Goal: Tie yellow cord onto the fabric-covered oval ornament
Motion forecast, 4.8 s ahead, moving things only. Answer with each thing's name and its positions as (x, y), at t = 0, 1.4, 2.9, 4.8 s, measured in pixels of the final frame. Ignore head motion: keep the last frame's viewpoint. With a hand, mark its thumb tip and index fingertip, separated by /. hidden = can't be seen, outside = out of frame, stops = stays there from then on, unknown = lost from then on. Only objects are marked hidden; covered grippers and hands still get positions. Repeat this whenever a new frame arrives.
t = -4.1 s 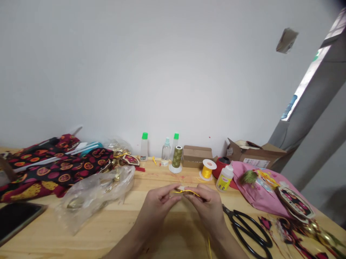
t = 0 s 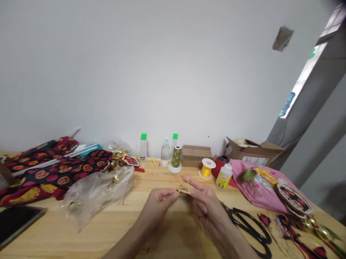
fabric-covered oval ornament: (185, 192) (187, 185) (185, 189) (181, 196)
yellow cord: (188, 187) (177, 193) (178, 194) (178, 197)
left hand: (181, 195)/(183, 198) (178, 193)/(173, 193) (176, 194)/(177, 184) (176, 192)/(176, 186)
right hand: (189, 191)/(183, 179) (181, 194)/(174, 200) (183, 194)/(179, 201) unknown

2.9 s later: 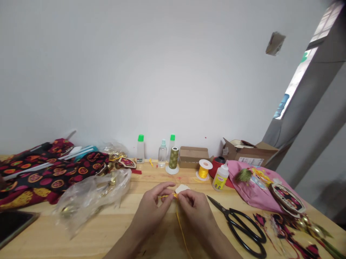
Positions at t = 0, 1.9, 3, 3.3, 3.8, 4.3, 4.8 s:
fabric-covered oval ornament: (182, 190) (178, 197) (183, 192) (182, 194) (181, 198) (186, 211) (181, 227)
yellow cord: (175, 196) (174, 199) (183, 191) (182, 189) (182, 187) (185, 188) (188, 188)
left hand: (173, 195)/(174, 185) (173, 194)/(173, 188) (179, 196)/(178, 198) (178, 194)/(176, 197) (177, 191)/(174, 192) (178, 194)/(176, 196) (181, 200)/(181, 200)

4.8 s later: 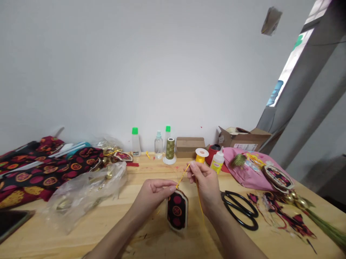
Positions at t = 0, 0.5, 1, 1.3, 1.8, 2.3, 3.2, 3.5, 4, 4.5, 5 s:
fabric-covered oval ornament: (177, 211) (175, 214) (180, 205) (178, 203) (179, 214) (181, 203) (179, 195) (179, 197) (177, 194) (182, 190) (174, 181)
yellow cord: (183, 175) (183, 176) (183, 175) (182, 175) (183, 176) (183, 174) (178, 174) (173, 179) (175, 181) (183, 178) (169, 195)
left hand: (177, 187)/(178, 186) (175, 185)/(177, 188) (174, 183)/(175, 186) (174, 183)/(174, 185) (176, 185)/(176, 189) (173, 183)/(174, 185) (173, 181)/(171, 186) (169, 181)/(170, 188) (169, 183)/(168, 187) (171, 185)/(170, 191) (163, 178)/(165, 186)
right hand: (191, 164)/(187, 165) (192, 164)/(189, 167) (193, 163)/(190, 167) (192, 163)/(188, 167) (193, 163)/(190, 165) (193, 162)/(191, 165) (181, 178)/(172, 168) (172, 183)/(167, 178) (174, 185)/(171, 182) (182, 175)/(181, 174) (170, 208)/(167, 219)

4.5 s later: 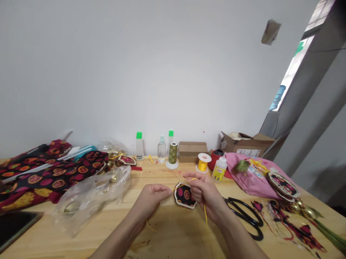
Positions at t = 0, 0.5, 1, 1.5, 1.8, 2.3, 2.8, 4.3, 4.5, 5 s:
fabric-covered oval ornament: (185, 195) (178, 186) (179, 184) (175, 182) (178, 185) (180, 183) (183, 184) (175, 186) stops
yellow cord: (187, 183) (172, 200) (169, 206) (180, 190) (177, 184) (173, 189) (174, 190) (175, 192) (188, 205) (168, 195)
left hand: (174, 190)/(174, 196) (167, 183)/(169, 191) (170, 184)/(171, 190) (172, 184)/(170, 190) (175, 188)/(175, 194) (171, 186)/(164, 200) (175, 189)/(171, 201) (174, 191)/(169, 187) (172, 189)/(167, 186) (170, 192)/(167, 189)
right hand: (186, 180)/(184, 179) (174, 214)/(171, 224) (171, 239)/(175, 246) (181, 184)/(175, 194) (178, 189)/(170, 180) (173, 192)/(168, 189) (175, 193)/(174, 195) (183, 179)/(180, 181) (175, 185)/(173, 187) (172, 192)/(169, 195)

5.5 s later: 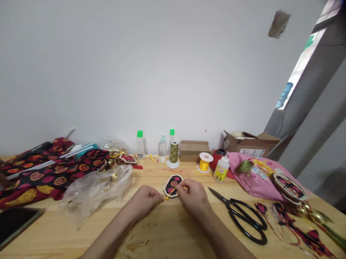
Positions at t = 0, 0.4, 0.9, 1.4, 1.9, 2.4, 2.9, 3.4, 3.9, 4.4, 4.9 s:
fabric-covered oval ornament: (173, 186) (175, 181) (173, 180) (174, 179) (174, 180) (174, 180) (176, 183) (178, 184) (178, 187) (179, 184) (177, 187)
yellow cord: (171, 193) (172, 191) (171, 188) (171, 187) (170, 187) (169, 188) (173, 188) (172, 186) (172, 187) (170, 186) (171, 189)
left hand: (166, 196)/(154, 208) (170, 191)/(169, 200) (169, 187)/(167, 197) (171, 187)/(171, 196) (169, 187)/(170, 188) (168, 183)/(169, 190) (173, 188)/(179, 192) (171, 188)/(177, 189) (173, 189)/(179, 195) (168, 187)/(174, 188) (169, 190)/(168, 197)
right hand: (180, 186)/(176, 190) (176, 185)/(175, 188) (177, 187)/(173, 190) (176, 184)/(170, 187) (175, 188)/(170, 192) (172, 192)/(168, 195) (178, 182)/(173, 186) (176, 185)/(173, 194) (178, 183)/(174, 192) (177, 186)/(173, 196) (177, 186)/(172, 190)

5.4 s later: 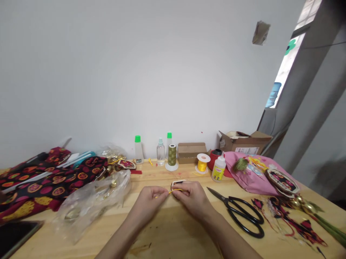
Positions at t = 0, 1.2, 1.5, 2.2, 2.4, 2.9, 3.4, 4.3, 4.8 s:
fabric-covered oval ornament: (178, 186) (174, 220) (175, 224) (177, 224) (177, 222) (177, 219) (177, 199) hidden hidden
yellow cord: (171, 191) (178, 192) (179, 191) (174, 194) (174, 193) (172, 193) (175, 191) (172, 191) (171, 191)
left hand: (171, 192)/(172, 201) (174, 191)/(174, 198) (173, 192)/(174, 199) (173, 194)/(175, 199) (174, 193)/(175, 198) (173, 194)/(173, 197) (172, 190)/(172, 191) stops
right hand: (176, 191)/(171, 194) (174, 194)/(174, 197) (175, 195)/(172, 193) (175, 189)/(175, 193) (175, 188)/(175, 193) (173, 192)/(173, 199) (175, 192)/(174, 201) (177, 193)/(173, 193) (177, 193)/(173, 194)

